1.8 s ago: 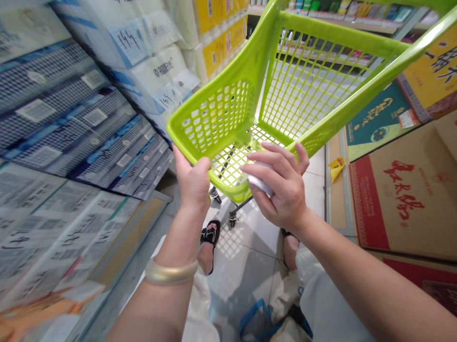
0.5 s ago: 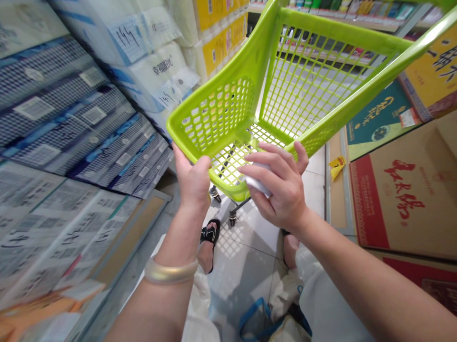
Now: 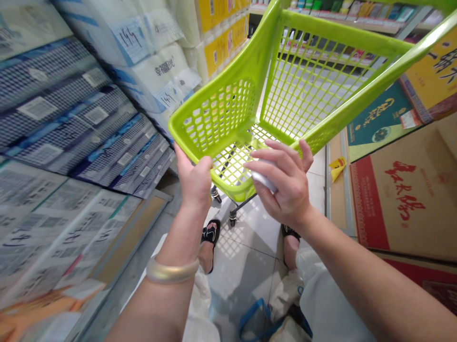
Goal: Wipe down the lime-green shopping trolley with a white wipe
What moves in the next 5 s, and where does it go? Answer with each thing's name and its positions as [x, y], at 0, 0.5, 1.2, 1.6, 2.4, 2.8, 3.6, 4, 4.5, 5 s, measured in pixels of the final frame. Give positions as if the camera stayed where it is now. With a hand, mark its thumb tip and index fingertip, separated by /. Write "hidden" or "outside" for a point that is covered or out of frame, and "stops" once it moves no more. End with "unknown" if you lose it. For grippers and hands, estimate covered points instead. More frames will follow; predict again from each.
lime-green shopping trolley: [277, 104] [279, 103] [284, 102] [275, 104] [267, 102] [283, 105] [308, 107] stops
white wipe: [263, 179] [288, 158] [281, 167] [285, 155] [254, 166] [296, 142] [268, 164] [268, 163] [269, 159] [310, 142]
right hand: [256, 177]/[244, 170] [274, 159]/[264, 153] [273, 161]/[263, 153] [276, 152]/[265, 143] [250, 161]/[241, 151] [286, 142]/[276, 131] [258, 160]/[250, 150] [261, 157]/[252, 149] [260, 155]/[253, 146] [296, 138]/[287, 129]

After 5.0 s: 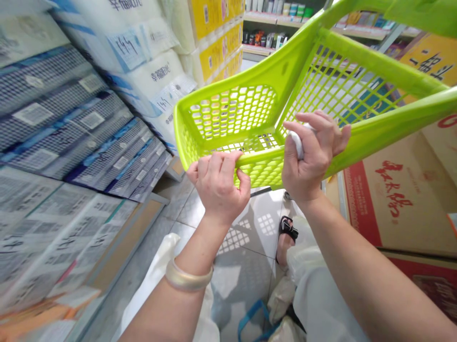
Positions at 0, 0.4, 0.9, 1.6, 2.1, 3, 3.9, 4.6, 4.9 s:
lime-green shopping trolley: [291, 111] [291, 111] [292, 111] [295, 112] [294, 112] [294, 112] [301, 110] [295, 108] [293, 101]
white wipe: [296, 143] [285, 149] [284, 149] [277, 154] [263, 164] [263, 162] [331, 132] [315, 131] [377, 102]
left hand: [238, 172]/[241, 157] [238, 172]/[242, 155] [239, 173]/[244, 155] [243, 174]/[247, 156] [243, 177]/[247, 155] [244, 175]/[248, 154] [227, 163]/[234, 154] [253, 158]/[254, 134] [251, 157]/[251, 134]
right hand: [283, 140]/[275, 132] [275, 146]/[266, 135] [273, 146]/[266, 137] [269, 151]/[261, 142] [256, 160]/[248, 150] [260, 156]/[252, 145] [323, 126]/[313, 118] [303, 135]/[295, 120] [359, 99]/[353, 82]

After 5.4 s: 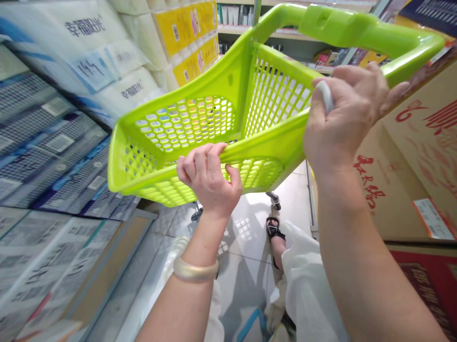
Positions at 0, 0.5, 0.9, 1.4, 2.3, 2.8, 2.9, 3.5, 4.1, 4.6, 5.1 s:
lime-green shopping trolley: [248, 114] [256, 111] stops
white wipe: [325, 96] [296, 116] [248, 139] [245, 144] [261, 131] [263, 131] [253, 138] [266, 130] [299, 115] [295, 117] [289, 120]
left hand: [229, 167]/[226, 147] [239, 166]/[237, 143] [240, 163]/[238, 143] [242, 161]/[240, 144] [242, 164]/[241, 143] stops
right hand: [308, 94]/[304, 86] [288, 113]/[279, 106] [253, 132]/[241, 124] [249, 136]/[236, 130] [263, 126]/[249, 121] [265, 126]/[253, 120] [255, 131]/[243, 127] [264, 128]/[252, 123] [285, 117]/[275, 108] [280, 120]/[271, 111] [279, 117]/[265, 112]

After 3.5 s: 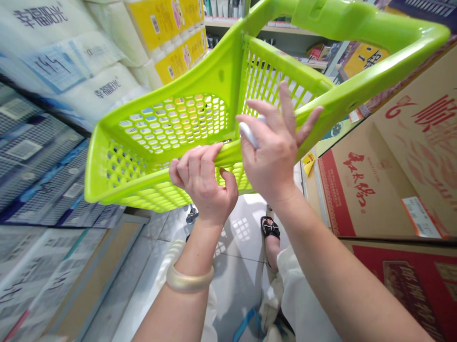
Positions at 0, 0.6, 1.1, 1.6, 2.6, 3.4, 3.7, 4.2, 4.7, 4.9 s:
white wipe: [248, 134] [283, 117] [278, 120] [272, 123] [266, 125] [267, 122] [227, 148] [228, 147] [230, 145] [285, 115]
right hand: [245, 132]/[232, 127] [268, 119]/[256, 110] [262, 122]/[252, 113] [261, 120]/[246, 115] [256, 126]/[241, 114] [259, 123]/[243, 112] [235, 138]/[216, 131] [234, 139]/[217, 131] [235, 138]/[219, 130] [270, 118]/[256, 104]

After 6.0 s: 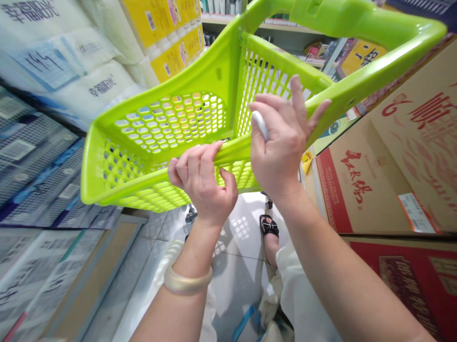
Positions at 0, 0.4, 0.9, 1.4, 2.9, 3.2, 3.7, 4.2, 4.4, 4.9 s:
white wipe: [260, 124] [273, 119] [269, 122] [271, 120] [262, 127] [228, 147] [237, 142] [244, 138] [253, 134] [259, 129]
right hand: [255, 122]/[240, 112] [264, 118]/[248, 108] [259, 120]/[245, 111] [261, 121]/[248, 108] [252, 126]/[238, 116] [229, 141]/[215, 133] [236, 136]/[222, 129] [241, 132]/[228, 126] [244, 131]/[231, 123] [249, 129]/[236, 118]

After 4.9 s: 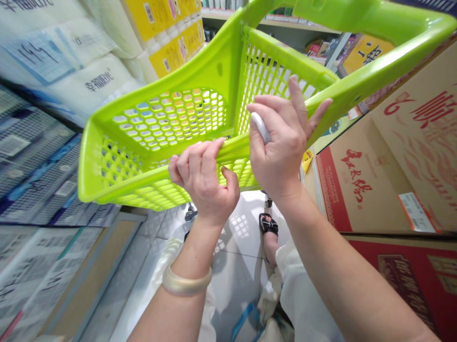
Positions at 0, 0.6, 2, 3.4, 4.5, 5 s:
white wipe: [260, 126] [231, 145] [247, 134] [238, 144] [279, 117] [291, 111]
right hand: [250, 127]/[237, 115] [233, 135]/[220, 129] [244, 131]/[231, 121] [235, 137]/[224, 130] [267, 116]/[254, 106] [272, 112]/[262, 101]

